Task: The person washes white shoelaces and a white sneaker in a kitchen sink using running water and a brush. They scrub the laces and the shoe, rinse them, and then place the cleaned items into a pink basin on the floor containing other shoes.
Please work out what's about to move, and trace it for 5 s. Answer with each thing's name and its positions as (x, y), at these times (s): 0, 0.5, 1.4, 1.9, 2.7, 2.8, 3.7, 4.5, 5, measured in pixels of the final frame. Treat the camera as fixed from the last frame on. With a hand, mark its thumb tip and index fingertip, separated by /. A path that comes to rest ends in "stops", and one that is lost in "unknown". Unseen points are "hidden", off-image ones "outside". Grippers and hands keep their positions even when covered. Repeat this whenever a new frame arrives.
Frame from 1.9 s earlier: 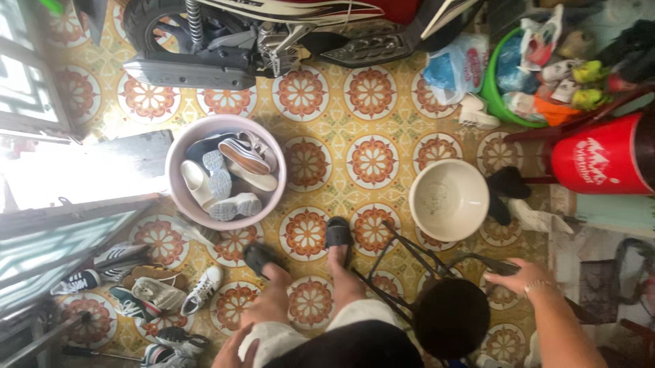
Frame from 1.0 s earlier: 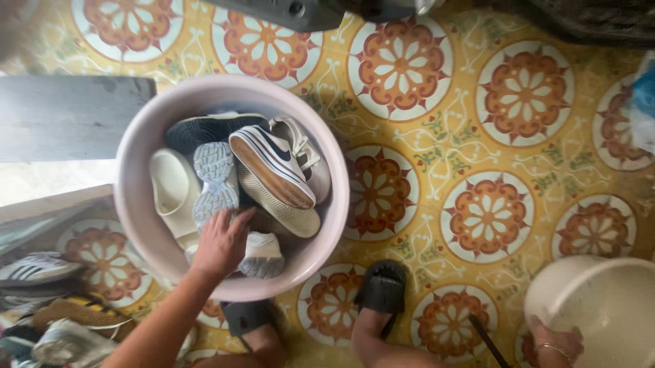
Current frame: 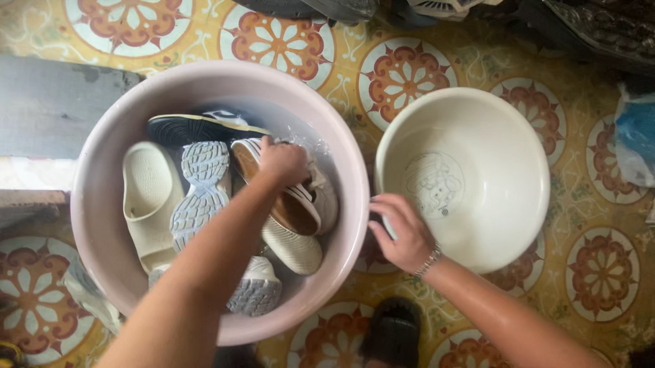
beige strapped shoe with brown sole: (319, 194) (301, 151) (299, 146) (299, 144) (455, 115) (452, 145) (407, 167) stops
black, white and blue sneaker: (208, 129) (208, 129) (267, 114) (217, 113) (218, 112) (232, 122) (444, 137) (418, 131) (418, 131)
cream slide sandal: (291, 243) (291, 243) (291, 243) (291, 243) (291, 243) (291, 243) (291, 243) (357, 196) (330, 175)
cream slide sandal: (152, 204) (152, 204) (152, 204) (152, 204) (152, 204) (152, 204) (152, 204) (152, 204) (202, 171)
white canvas sneaker with black swoosh: (276, 188) (273, 187) (247, 175) stops
chunky white sneaker with grey sole: (203, 194) (203, 194) (203, 194) (203, 194) (203, 194) (203, 194) (203, 194) (292, 135) (222, 176)
left hand: (309, 166)/(298, 158) (287, 167)/(279, 153) (223, 125)/(225, 111) (219, 127)/(205, 112) (163, 103)/(164, 107) (181, 110)/(184, 116) (244, 172)/(224, 156) (314, 159)/(293, 120) (229, 164)/(210, 168)
right hand: (372, 222)/(373, 198) (311, 181)/(329, 162) (318, 189)/(308, 136) (330, 195)/(326, 128) (455, 140)/(471, 125) (446, 151)/(476, 141) (448, 166)/(471, 148) (346, 202)/(379, 158) (323, 192)/(374, 134)

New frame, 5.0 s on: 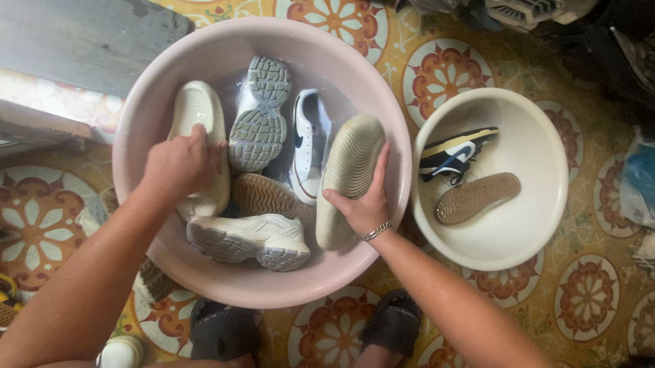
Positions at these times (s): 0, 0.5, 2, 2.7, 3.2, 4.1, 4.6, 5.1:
cream slide sandal: (349, 181) (232, 286) (467, 248) stops
cream slide sandal: (201, 149) (52, 215) (450, 169) (526, 265) stops
beige strapped shoe with brown sole: (270, 197) (270, 197) (270, 197) (292, 221) (311, 240) (349, 207) (349, 223) (429, 187)
black, white and blue sneaker: hidden (185, 255) (185, 255) (185, 255) (185, 255) (230, 195) (194, 206) (217, 180)
left hand: (223, 142)/(199, 142) (162, 152)/(134, 177) (207, 194)/(202, 187) (284, 230)/(279, 205) (309, 249)/(305, 234) (241, 214)/(221, 171) (214, 203)/(203, 182) (209, 197)/(223, 169)
right hand: (325, 191)/(389, 140) (299, 244)/(403, 170) (432, 208)/(485, 159) (393, 228)/(387, 221) (310, 249)/(313, 205) (363, 192)/(346, 189) (352, 234)/(346, 193) (426, 185)/(424, 164)

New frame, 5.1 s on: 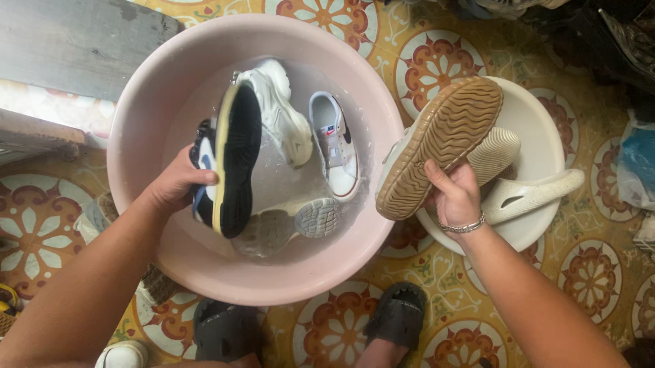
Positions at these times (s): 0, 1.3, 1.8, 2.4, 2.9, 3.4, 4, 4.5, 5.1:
beige strapped shoe with brown sole: (438, 148) (449, 170) stops
black, white and blue sneaker: (227, 158) (352, 157) (397, 165) (493, 167) stops
white canvas sneaker with black swoosh: (334, 144) (334, 144) (334, 144) (334, 144) (345, 177) (368, 208) (356, 224) (342, 226) (405, 242)
chunky white sneaker with grey sole: (287, 225) (287, 225) (285, 240) (269, 202) (243, 164) (258, 174) stops
left hand: (218, 177)/(230, 153) (298, 218)/(286, 185) (282, 249)/(262, 231) (251, 212)/(243, 195) (268, 189)/(274, 171) (355, 170)/(354, 126) (354, 177)/(343, 164) (303, 184)/(326, 147) (323, 205)/(327, 191)
right hand: (430, 162)/(426, 144) (336, 205)/(352, 179) (395, 211)/(406, 178) (402, 189)/(410, 166) (342, 190)/(369, 151) (363, 203)/(371, 181) (345, 218)/(347, 193) (353, 219)/(351, 172) (337, 237)/(321, 217)

